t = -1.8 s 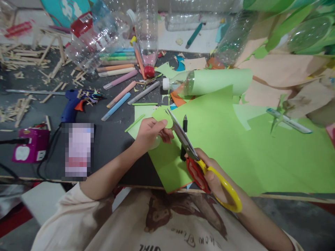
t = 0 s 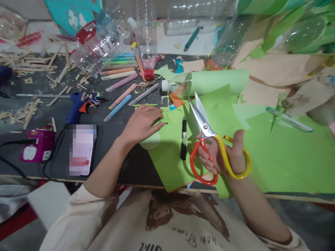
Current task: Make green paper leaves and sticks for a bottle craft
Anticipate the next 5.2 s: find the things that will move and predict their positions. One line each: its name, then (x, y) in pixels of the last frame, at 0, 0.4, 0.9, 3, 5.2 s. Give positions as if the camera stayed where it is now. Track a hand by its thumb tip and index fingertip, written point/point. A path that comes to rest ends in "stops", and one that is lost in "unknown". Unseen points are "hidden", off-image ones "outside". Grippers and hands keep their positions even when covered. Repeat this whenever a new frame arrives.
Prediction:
scissors with red and yellow handles: (209, 135) (209, 134) (208, 135) (200, 153) (195, 157)
rounded green paper strip: (160, 114) (164, 109) (166, 120) (174, 119) (166, 120)
left hand: (165, 123)/(164, 121) (158, 109)/(159, 109) (164, 114)/(162, 120) (176, 132)/(179, 121) (173, 120)/(169, 131)
right hand: (244, 125)/(190, 138) (242, 126)/(191, 138) (238, 128)/(192, 137) (208, 165)/(186, 150) (203, 173)/(181, 156)

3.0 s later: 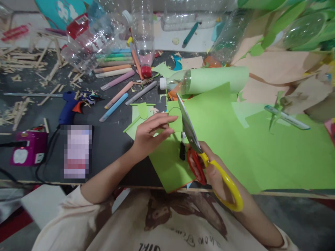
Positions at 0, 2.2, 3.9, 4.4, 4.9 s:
scissors with red and yellow handles: (200, 153) (195, 158) hidden hidden (201, 162)
rounded green paper strip: (173, 119) (165, 120) (163, 121) (162, 120) (161, 118)
left hand: (175, 132)/(178, 121) (172, 120)/(168, 131) (169, 122)/(166, 133) (167, 119)/(163, 132) (164, 117)/(158, 131)
right hand: (209, 166)/(185, 150) (204, 174)/(181, 156) unknown

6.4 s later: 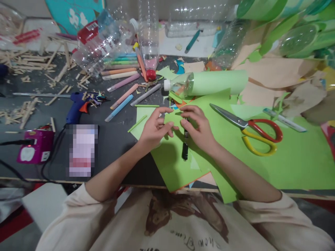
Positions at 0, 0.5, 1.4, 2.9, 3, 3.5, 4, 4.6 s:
blue hot glue gun: (78, 104) (78, 104) (78, 104) (94, 83) (128, 91) (147, 102) (150, 106) (152, 107)
rounded green paper strip: (174, 119) (180, 122) (178, 121) (183, 111) stops
left hand: (177, 123)/(172, 114) (180, 130)/(176, 125) (179, 129)/(179, 113) (110, 100)/(94, 88) (142, 113)/(124, 94) (150, 115)/(146, 105) stops
right hand: (180, 121)/(178, 123) (184, 118)/(186, 124) (176, 127)/(173, 116) (184, 118)/(177, 105) (184, 118)/(177, 105) (181, 121)/(179, 101) stops

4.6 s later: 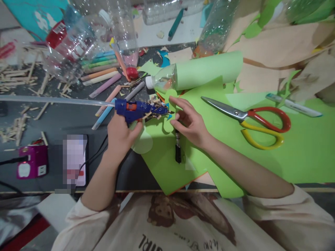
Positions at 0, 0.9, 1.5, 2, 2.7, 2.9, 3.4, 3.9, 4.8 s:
blue hot glue gun: (135, 111) (133, 110) (132, 109) (131, 108) (118, 103) (65, 99) (63, 114) (60, 118) (60, 118)
rounded green paper strip: (171, 110) (171, 109) (172, 109) (172, 109) (171, 110) (171, 109) (173, 108) (178, 106) (170, 116)
left hand: (139, 120)/(133, 110) (136, 120)/(131, 110) (133, 120)/(127, 109) (133, 121)/(129, 107) (123, 114)/(117, 103) (91, 120)/(71, 104) (85, 119)/(65, 123) (164, 103)/(163, 106) (145, 109)/(146, 109)
right hand: (170, 121)/(164, 99) (169, 119)/(165, 97) (170, 118)/(166, 96) (170, 119)/(166, 96) (169, 120)/(165, 96) (169, 119)/(167, 96) (169, 117)/(168, 96) (174, 113)/(175, 90) (169, 125)/(165, 102)

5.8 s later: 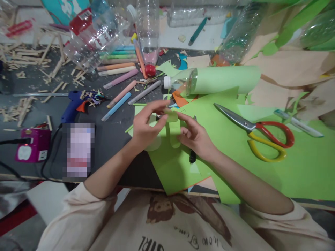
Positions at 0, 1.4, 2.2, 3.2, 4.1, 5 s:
rounded green paper strip: (175, 131) (184, 118) (183, 119) stops
small green paper leaf: (170, 115) (182, 129) (181, 129) stops
left hand: (169, 115)/(171, 103) (181, 138)/(179, 143) (181, 137)/(179, 142) (179, 134)/(179, 138) (180, 132)/(179, 135) (187, 127)/(175, 129)
right hand: (175, 137)/(169, 113) (182, 129)/(180, 105) (181, 131)/(179, 108) (181, 133)/(173, 113) (180, 133)/(173, 112) (180, 131)/(179, 108)

